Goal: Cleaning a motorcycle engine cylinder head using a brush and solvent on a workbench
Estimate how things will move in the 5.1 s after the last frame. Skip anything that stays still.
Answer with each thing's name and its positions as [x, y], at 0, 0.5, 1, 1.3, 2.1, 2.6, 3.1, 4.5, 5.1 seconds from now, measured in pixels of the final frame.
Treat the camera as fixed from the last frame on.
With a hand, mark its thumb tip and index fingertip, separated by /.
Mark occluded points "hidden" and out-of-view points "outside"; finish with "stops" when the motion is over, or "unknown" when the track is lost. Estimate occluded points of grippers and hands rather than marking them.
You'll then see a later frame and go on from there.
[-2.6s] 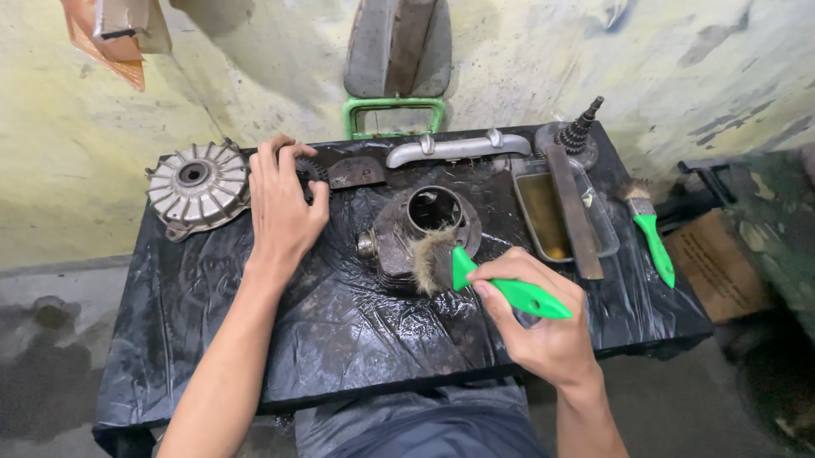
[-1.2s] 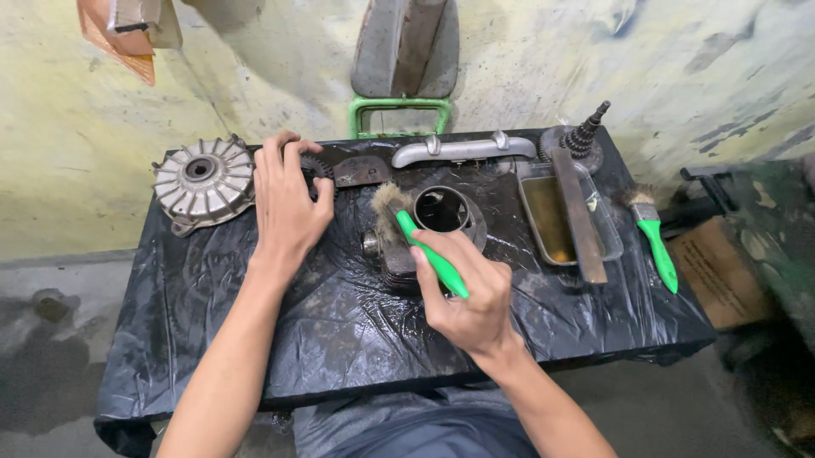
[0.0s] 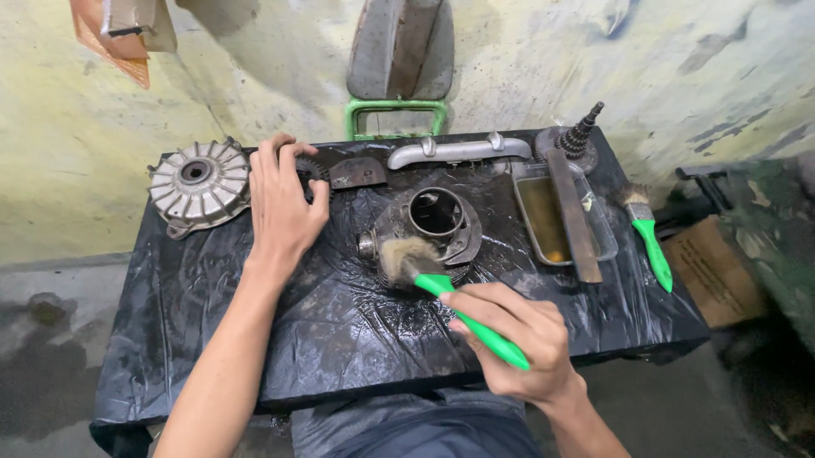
green-handled paintbrush with frayed bristles: [452, 298] [553, 251] [553, 264] [451, 265] [507, 279] [504, 282] [498, 286] [548, 224] [534, 227]
right hand: [454, 320]/[448, 305] [560, 254]/[545, 250] [570, 260]/[552, 258] [458, 280]/[447, 268] [519, 295]/[507, 284] [512, 301]/[508, 285] [509, 301]/[498, 290] [565, 218]/[549, 214] [543, 223]/[530, 215]

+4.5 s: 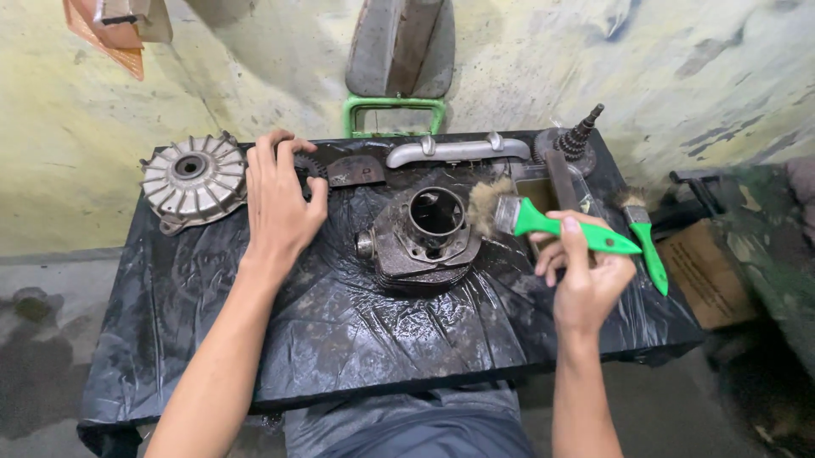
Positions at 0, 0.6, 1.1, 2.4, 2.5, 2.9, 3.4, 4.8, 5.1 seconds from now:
green-handled paintbrush with frayed bristles: [550, 225] [536, 227] [555, 255] [474, 164] [448, 153] [391, 185] [405, 169] [432, 224] [459, 228]
right hand: [568, 220]/[551, 215] [545, 224]/[532, 216] [573, 245]/[551, 244] [480, 151]/[469, 153] [448, 137]/[443, 146] [390, 175]/[385, 183] [402, 157]/[398, 168] [430, 210]/[421, 226] [459, 213]/[451, 228]

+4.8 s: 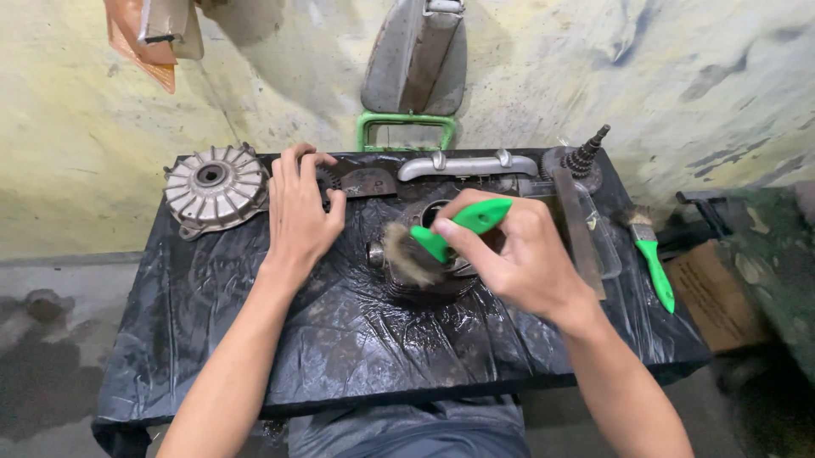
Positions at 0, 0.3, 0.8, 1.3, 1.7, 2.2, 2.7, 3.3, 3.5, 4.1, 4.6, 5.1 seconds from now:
green-handled paintbrush with frayed bristles: [444, 234] [469, 239] [435, 234] [468, 237] [413, 182] [399, 181] [460, 148] [510, 170] [553, 203] [532, 243] [527, 225] [536, 250]
right hand: [443, 221]/[434, 236] [470, 225]/[462, 239] [438, 225]/[427, 235] [468, 218]/[461, 234] [405, 177]/[406, 181] [390, 168]/[406, 185] [454, 135]/[471, 157] [518, 150]/[504, 168] [563, 177]/[547, 191] [526, 247]/[527, 249] [523, 225]/[522, 231] [533, 263]/[534, 261]

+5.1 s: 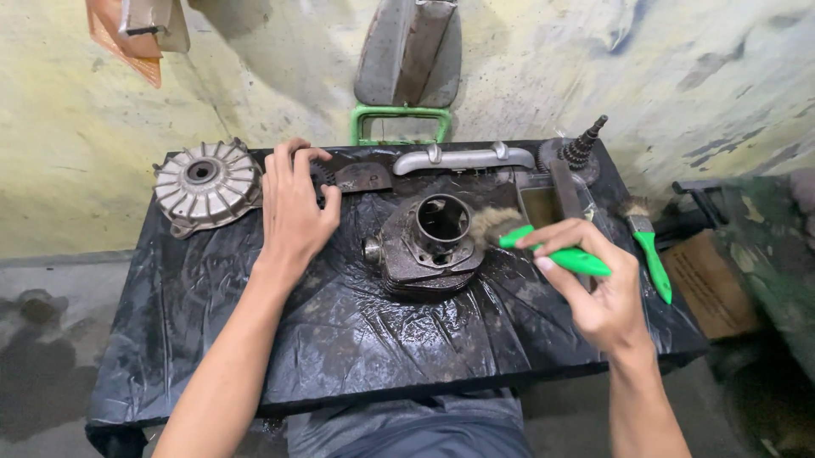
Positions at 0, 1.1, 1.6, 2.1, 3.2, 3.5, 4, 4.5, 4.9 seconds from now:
green-handled paintbrush with frayed bristles: [535, 244] [537, 268] [540, 248] [470, 173] [405, 218] [409, 218] [413, 217] [417, 220] [437, 242]
left hand: [327, 191]/[325, 163] [327, 190]/[326, 160] [327, 191]/[327, 162] [335, 195]/[340, 168] stops
right hand: [532, 257]/[533, 255] [543, 272]/[542, 278] [542, 249]/[540, 256] [478, 168]/[488, 152] [405, 214]/[417, 195] [402, 195]/[413, 185] [408, 209]/[409, 185] [417, 224]/[416, 208] [450, 243]/[441, 233]

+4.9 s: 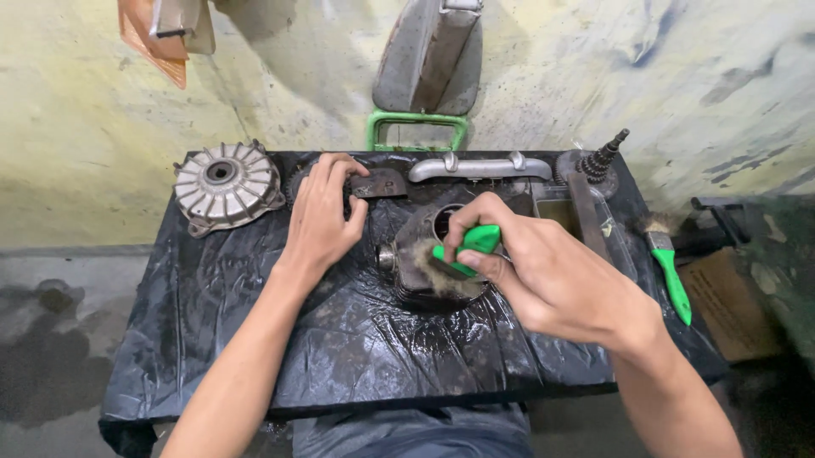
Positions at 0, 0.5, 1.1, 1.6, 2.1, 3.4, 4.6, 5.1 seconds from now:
green-handled paintbrush with frayed bristles: [455, 254] [486, 265] [501, 261] [485, 265] [494, 267] [466, 247] [453, 259] [458, 259]
right hand: [468, 256]/[459, 245] [507, 265]/[491, 261] [529, 266]/[503, 253] [503, 272]/[490, 268] [547, 285]/[501, 272] [480, 253]/[483, 233] [481, 260]/[468, 258] [483, 266]/[473, 258]

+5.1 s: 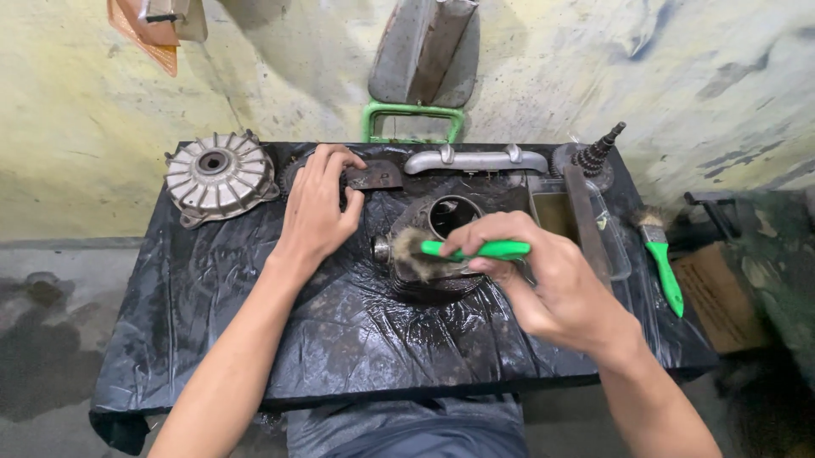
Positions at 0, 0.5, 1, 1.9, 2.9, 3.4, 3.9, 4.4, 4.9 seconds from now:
green-handled paintbrush with frayed bristles: [455, 251] [468, 252] [425, 228] [453, 246] [502, 256] [516, 254] [532, 251] [538, 223] [536, 282]
right hand: [480, 258]/[469, 249] [491, 261]/[482, 249] [431, 244]/[430, 225] [470, 252]/[464, 240] [527, 256]/[509, 260] [543, 254]/[520, 255] [550, 249]/[545, 243] [559, 231]/[560, 231] [566, 292]/[561, 300]

